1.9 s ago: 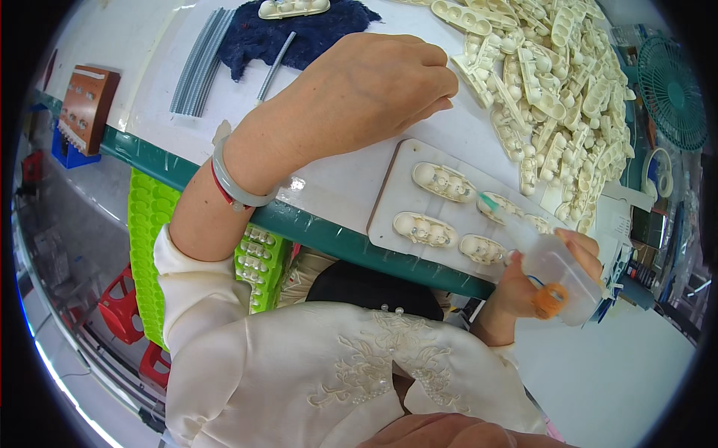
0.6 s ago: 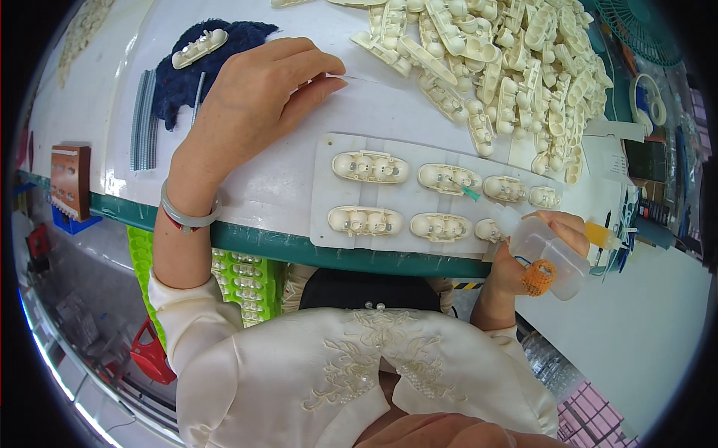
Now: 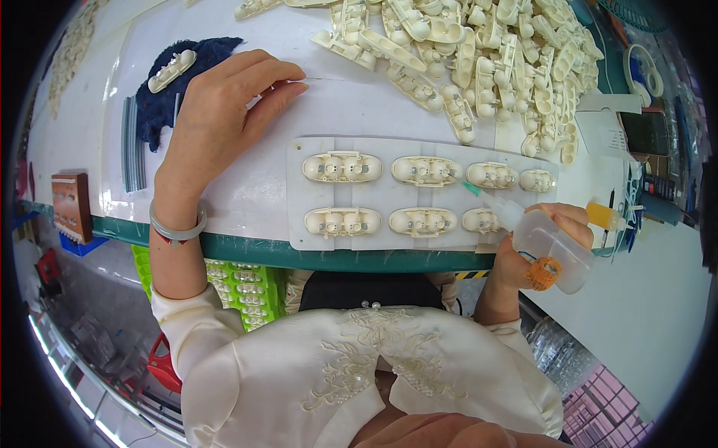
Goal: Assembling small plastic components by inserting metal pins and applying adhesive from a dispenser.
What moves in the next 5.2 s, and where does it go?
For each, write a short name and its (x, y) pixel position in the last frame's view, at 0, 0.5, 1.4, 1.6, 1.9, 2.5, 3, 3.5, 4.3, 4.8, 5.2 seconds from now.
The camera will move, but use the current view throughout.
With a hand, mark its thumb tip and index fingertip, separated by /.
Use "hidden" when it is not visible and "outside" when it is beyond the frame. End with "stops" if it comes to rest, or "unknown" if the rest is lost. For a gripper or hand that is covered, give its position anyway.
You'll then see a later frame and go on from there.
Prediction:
clear glue bottle with green needle tip: (550, 248) (576, 248) (570, 248) (584, 254) (587, 254) (591, 256) (569, 273) (471, 287) (482, 281) (530, 285) (536, 282)
left hand: (295, 91)/(293, 80) (290, 90)/(289, 77) (275, 88)/(276, 74) (273, 86)/(272, 74) (267, 85)/(265, 73) (263, 81)/(263, 70) (294, 75)/(293, 62) (293, 74)/(286, 69) (297, 80)/(296, 65) (288, 83)/(289, 70) (292, 83)/(289, 69)
right hand: (544, 247)/(551, 217) (572, 245)/(578, 220) (567, 245)/(573, 221) (579, 247)/(584, 224) (587, 257)/(592, 232) (594, 257)/(594, 234) (585, 322)/(580, 256) (441, 289)/(475, 263) (441, 256)/(486, 254) (505, 273)/(535, 256) (504, 265)/(536, 255)

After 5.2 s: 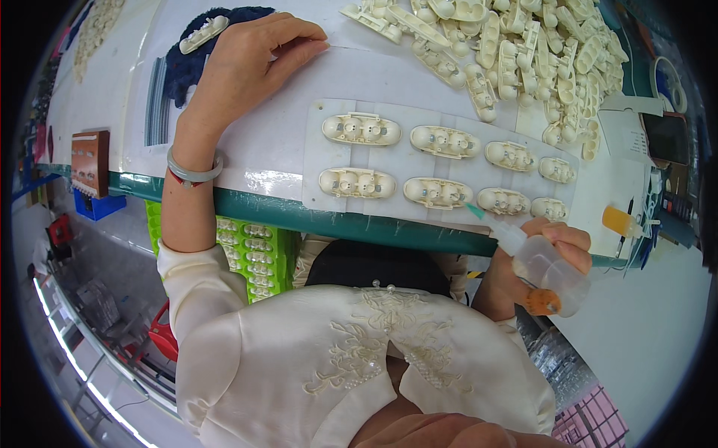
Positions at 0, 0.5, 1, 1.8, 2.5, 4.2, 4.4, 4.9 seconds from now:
clear glue bottle with green needle tip: (549, 272) (564, 269) (585, 269) (606, 275) (608, 282) (630, 177) stops
left hand: (319, 51)/(317, 38) (317, 51)/(316, 39) (308, 50)/(306, 39) (293, 47)/(293, 37) (285, 46)/(287, 35) (144, 153)/(135, 145) (151, 134)/(134, 129) (183, 97)/(168, 88)
right hand: (518, 250)/(551, 245) (524, 286)/(561, 240) (554, 282)/(577, 246) (583, 297)/(598, 256) (588, 302)/(598, 262) (607, 144)/(633, 156) (602, 164)/(625, 174) (574, 208)/(603, 194)

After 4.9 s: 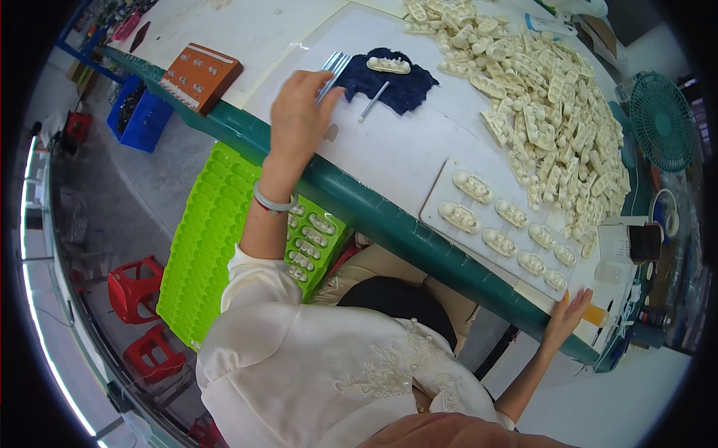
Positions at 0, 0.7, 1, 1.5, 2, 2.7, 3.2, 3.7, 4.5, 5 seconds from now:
short silver rod of stacked magnets: (374, 101) (511, 307) (523, 294) (573, 229) (570, 238) hidden hidden hidden hidden hidden
left hand: (342, 94)/(333, 78) (488, 301)/(516, 300) (525, 305)/(539, 296) (571, 247)/(574, 238) (562, 251)/(569, 245) (599, 233)/(601, 225) (573, 234)/(572, 224) (576, 241)/(573, 231) (566, 245)/(574, 239) (564, 244)/(572, 239)
right hand: (564, 300)/(589, 292) (496, 315)/(491, 296) (527, 309)/(518, 299) (562, 263)/(562, 254) (565, 262)/(561, 255) (570, 251)/(568, 254) (572, 254)/(571, 258) (575, 251)/(574, 255) (576, 246)/(569, 245) (569, 244)/(563, 243)

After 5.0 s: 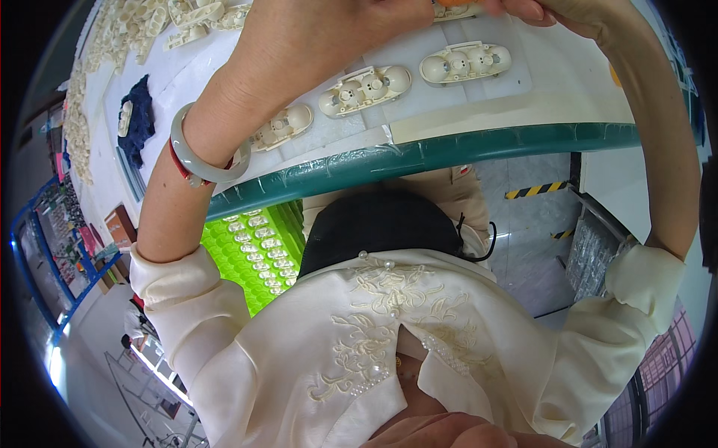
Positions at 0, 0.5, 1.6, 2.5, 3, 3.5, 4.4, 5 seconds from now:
short silver rod of stacked magnets: hidden hidden outside (330, 4) (329, 5) hidden hidden outside
left hand: outside outside (347, 11)/outside (354, 21)/(345, 11) (348, 23)/(339, 6) outside outside outside
right hand: outside outside outside outside (387, 7)/(398, 9) (373, 7)/(392, 18) outside/(412, 2) (485, 16)/outside

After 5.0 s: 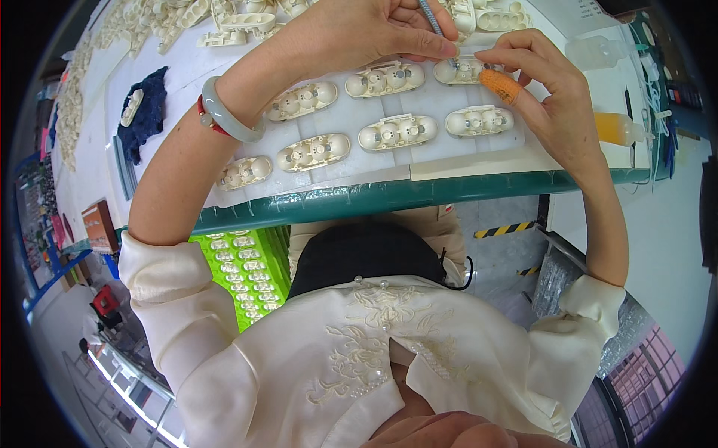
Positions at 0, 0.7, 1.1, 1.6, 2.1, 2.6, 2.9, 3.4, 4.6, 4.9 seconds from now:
short silver rod of stacked magnets: (432, 19) (450, 41) (455, 39) hidden hidden hidden hidden hidden (481, 162) (491, 167)
black tweezers: (628, 108) (628, 108) (628, 108) (628, 108) (628, 108) hidden hidden hidden (611, 207) (530, 180)
left hand: (446, 47)/(446, 42) (456, 46)/(441, 39) (450, 41)/(430, 37) (464, 44)/(435, 38) (463, 57)/(465, 40) (461, 61)/(468, 43) (457, 58)/(465, 42) outside (465, 182)/(476, 165) (477, 186)/(486, 172)
right hand: (495, 80)/(487, 57) (489, 82)/(482, 60) (488, 84)/(485, 63) (486, 82)/(485, 64) (477, 62)/(472, 64) (484, 63)/(479, 64) (478, 61)/(476, 65) (470, 52)/(467, 52) (608, 203)/(602, 189) (528, 203)/(534, 186)

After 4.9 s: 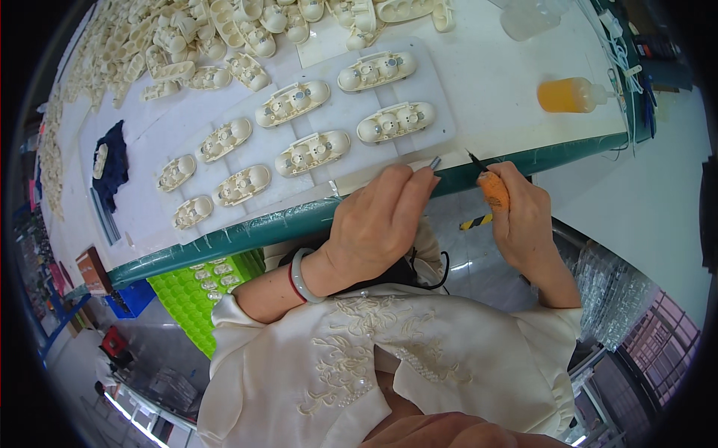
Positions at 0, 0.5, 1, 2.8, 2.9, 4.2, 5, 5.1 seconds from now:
black tweezers: (484, 169) (486, 178) (464, 178) (457, 166) (461, 169) (461, 181) (461, 188) (461, 188)
right hand: (485, 194)/(488, 175) (476, 191)/(490, 173) (463, 198)/(477, 189) (452, 180)/(478, 192) (454, 182)/(479, 194) (457, 199)/(477, 201) (446, 203)/(471, 216) (447, 203)/(472, 215)

